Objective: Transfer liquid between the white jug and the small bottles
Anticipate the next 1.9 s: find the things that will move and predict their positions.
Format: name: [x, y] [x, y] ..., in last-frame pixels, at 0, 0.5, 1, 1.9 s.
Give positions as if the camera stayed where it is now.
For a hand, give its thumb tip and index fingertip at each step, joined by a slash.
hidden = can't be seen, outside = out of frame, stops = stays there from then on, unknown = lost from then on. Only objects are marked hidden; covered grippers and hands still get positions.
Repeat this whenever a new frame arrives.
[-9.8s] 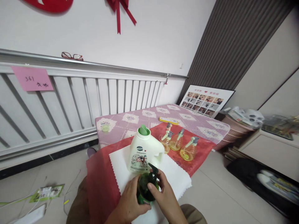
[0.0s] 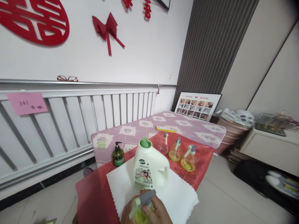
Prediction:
gray and green spray head: [145, 198] [147, 198] [148, 202] [151, 203]
right hand: [143, 204]/[139, 193] [142, 206]/[147, 200] [144, 206]/[145, 199] [146, 206]/[147, 191]

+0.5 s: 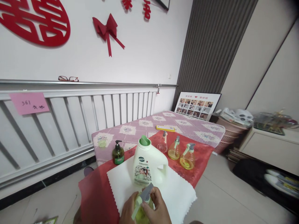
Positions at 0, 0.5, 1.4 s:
gray and green spray head: [146, 194] [147, 198] [150, 198]
right hand: [142, 201]/[146, 196] [143, 201]/[145, 195] [145, 201]/[146, 187]

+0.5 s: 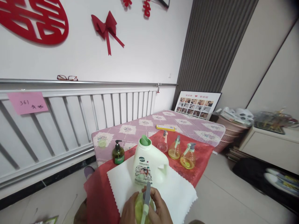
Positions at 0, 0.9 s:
right hand: [144, 202]/[145, 195] [145, 201]/[146, 187]

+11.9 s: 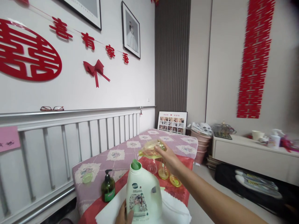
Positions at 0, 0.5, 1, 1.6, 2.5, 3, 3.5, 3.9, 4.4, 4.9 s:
right hand: [155, 145]/[156, 139] [155, 145]/[155, 141] [153, 145]/[155, 139] [153, 146]/[156, 140] [152, 146]/[156, 138] [152, 146]/[156, 138] [152, 145]/[157, 136] [152, 144]/[157, 135] [152, 144]/[157, 134] [152, 143]/[157, 132]

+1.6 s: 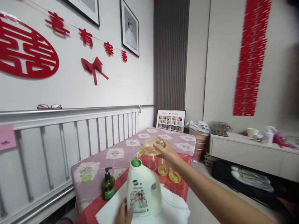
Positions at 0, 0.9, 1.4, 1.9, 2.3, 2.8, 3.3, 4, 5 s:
clear yellow spray bottle: [151, 147] [152, 147] [151, 146] [152, 145] [152, 143] [152, 142] [152, 141] [151, 140] [148, 143]
right hand: [153, 142]/[156, 137] [152, 142]/[155, 135] [152, 143]/[156, 135] [152, 142]/[156, 133] [152, 141]/[157, 132] [152, 140]/[157, 130] [152, 139]/[156, 129] [151, 139]/[156, 128] [148, 144]/[151, 130]

